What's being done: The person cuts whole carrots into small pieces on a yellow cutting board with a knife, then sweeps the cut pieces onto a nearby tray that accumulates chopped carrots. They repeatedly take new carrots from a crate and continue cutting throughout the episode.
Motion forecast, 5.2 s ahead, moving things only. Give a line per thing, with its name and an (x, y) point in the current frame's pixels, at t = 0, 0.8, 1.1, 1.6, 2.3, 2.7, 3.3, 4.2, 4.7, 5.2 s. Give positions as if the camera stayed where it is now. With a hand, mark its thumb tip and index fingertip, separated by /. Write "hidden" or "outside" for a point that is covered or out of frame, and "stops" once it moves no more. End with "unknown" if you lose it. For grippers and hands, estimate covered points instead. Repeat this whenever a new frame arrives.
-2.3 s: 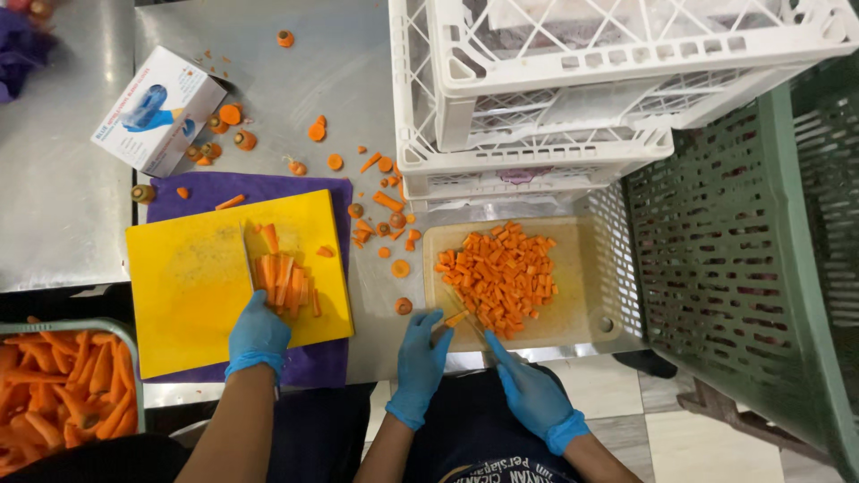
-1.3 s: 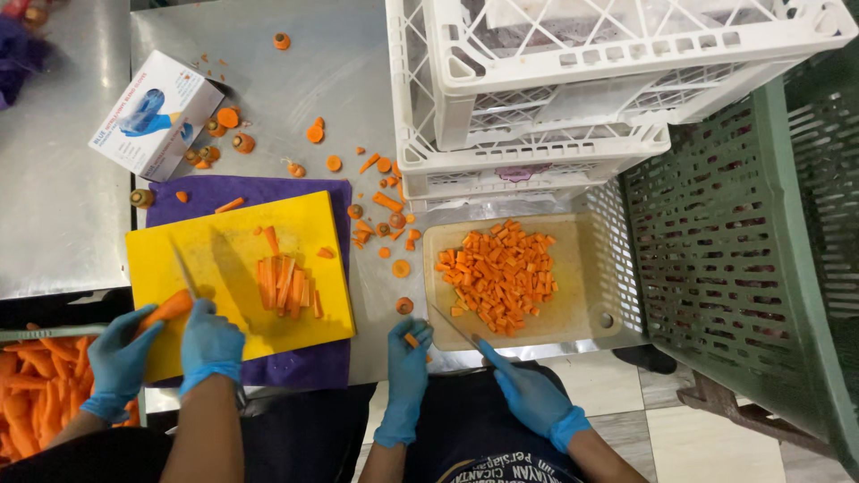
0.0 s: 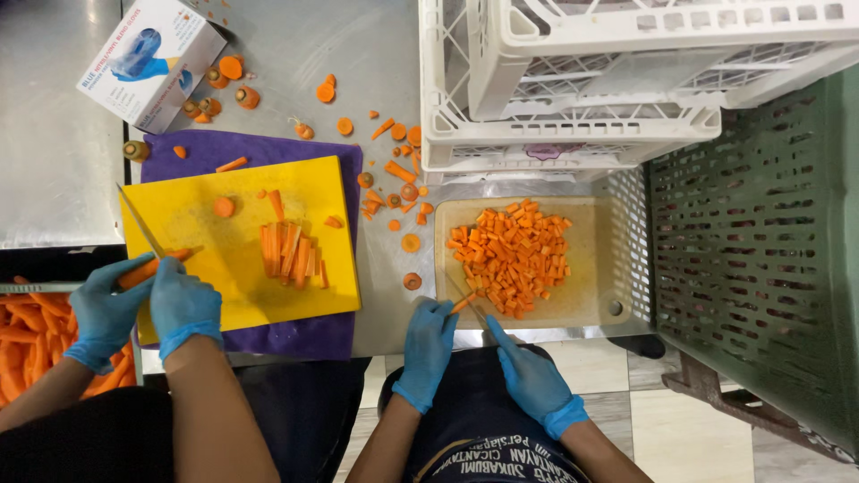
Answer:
red-handled knife: (475, 309) (463, 306) (471, 280) (461, 311) (455, 298) (477, 294) (470, 275) (456, 301) (481, 289) (467, 275)
carrot stick: (463, 303) (463, 306) (464, 298) (449, 293) hidden hidden hidden hidden hidden hidden
carrot stick: hidden hidden hidden (288, 240) (389, 288) (451, 293) (460, 291) (466, 295) (470, 292) hidden
left hand: (455, 316)/(449, 304) (457, 318)/(452, 306) (458, 307)/(457, 296) (310, 267)/(286, 253) (380, 305)/(382, 305) (446, 315)/(435, 293) (450, 302)/(448, 297) (446, 323)/(443, 309) (406, 286)/(405, 281) (288, 243)/(280, 246)
right hand: (501, 356)/(493, 316) (495, 356)/(487, 319) (498, 331)/(494, 296) (482, 342)/(469, 306) (488, 338)/(480, 304) (501, 342)/(497, 304) (491, 329)/(488, 290) (488, 357)/(478, 319) (505, 347)/(501, 311) (492, 320)/(486, 286)

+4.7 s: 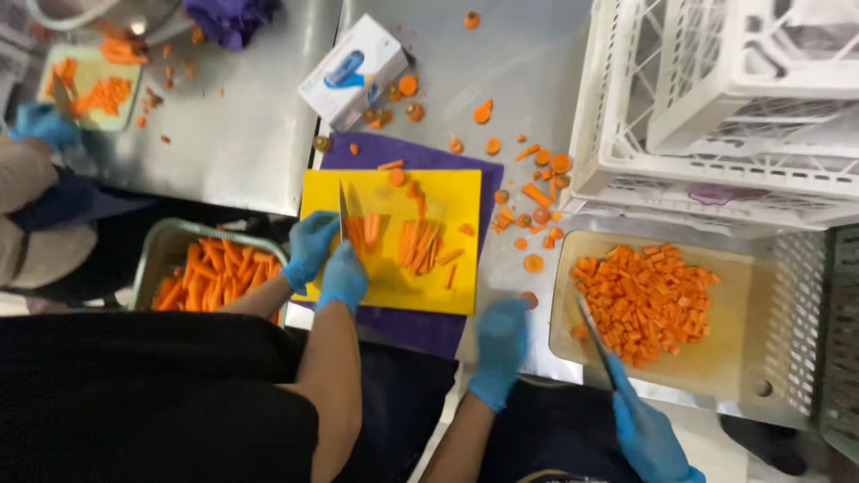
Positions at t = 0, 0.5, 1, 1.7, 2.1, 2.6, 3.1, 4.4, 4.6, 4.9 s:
red-handled knife: (593, 331) (581, 314) (585, 351) (582, 340) (581, 326) (588, 326) (580, 325) (565, 330) (590, 317) (553, 338)
carrot stick: hidden (403, 236) (567, 346) (571, 341) (566, 340) (574, 331) hidden hidden hidden hidden
carrot stick: hidden hidden hidden hidden hidden hidden (428, 248) (567, 336) (574, 326) (565, 320)
left hand: (517, 308)/(516, 304) (417, 245)/(409, 246) (558, 359)/(556, 337) (564, 353)/(561, 336) (563, 355)/(558, 332) (564, 347)/(564, 340) (439, 253)/(434, 252) (558, 346)/(557, 332) (559, 336)/(558, 323) (456, 281)/(445, 275)
right hand: (611, 399)/(612, 360) (601, 367)/(600, 329) (604, 411)/(605, 368) (602, 402)/(602, 360) (597, 390)/(600, 348) (601, 378)/(605, 341) (596, 379)/(596, 342) (587, 386)/(586, 346) (600, 375)/(603, 337) (582, 395)/(576, 356)

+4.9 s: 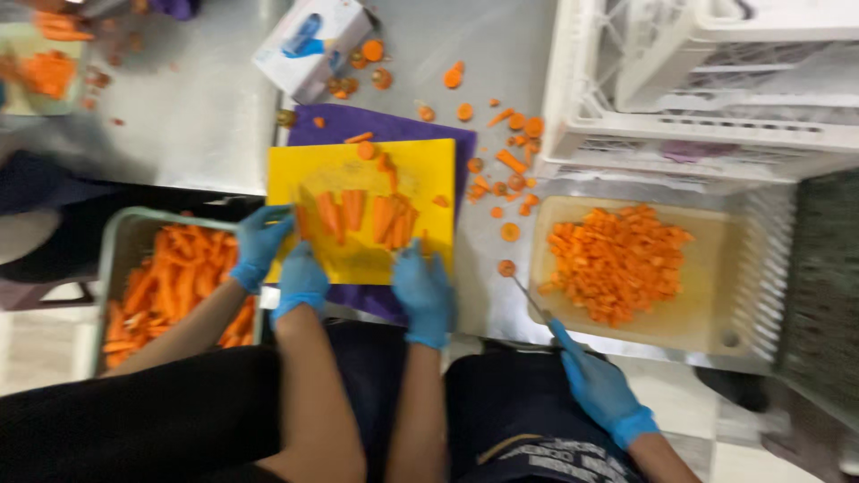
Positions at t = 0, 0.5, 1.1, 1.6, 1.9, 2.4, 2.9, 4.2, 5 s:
red-handled knife: (536, 305) (582, 281) (566, 314) (578, 296) (556, 305) (563, 284) (575, 277) (560, 296) (545, 294)
carrot stick: (424, 244) (517, 277) (556, 303) hidden hidden hidden hidden hidden hidden
bunch of carrot sticks: hidden hidden hidden (402, 224) (400, 212) (399, 210) (556, 287) (555, 295) (558, 295)
left hand: (437, 254)/(425, 249) (503, 281)/(502, 276) (546, 314)/(544, 307) (491, 270)/(488, 261) (419, 235)/(397, 214) (410, 227)/(407, 218) (549, 309)/(549, 267) (545, 310)/(543, 295) (543, 314)/(543, 299)
right hand: (566, 357)/(559, 320) (594, 339)/(595, 302) (580, 366)/(577, 325) (601, 352)/(605, 314) (583, 355)/(583, 317) (578, 337)/(577, 302) (585, 330)/(585, 295) (567, 351)/(567, 312) (564, 356)/(563, 317)

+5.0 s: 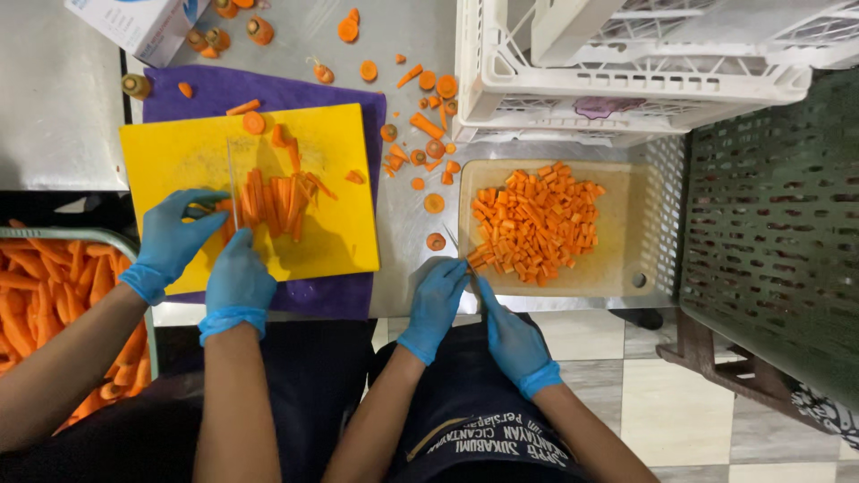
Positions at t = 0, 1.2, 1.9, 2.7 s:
red-handled knife: (466, 264) (674, 212) (652, 208) (652, 208)
beige cutting board with diced carrots: (557, 228) (557, 228) (498, 233) (496, 244)
left hand: (467, 279)/(465, 263) (487, 303)/(477, 287) (467, 276)/(477, 272) (483, 273)/(471, 247)
right hand: (490, 316)/(486, 279) (609, 213)/(648, 187) (571, 265)/(559, 258) (551, 235)/(529, 216)

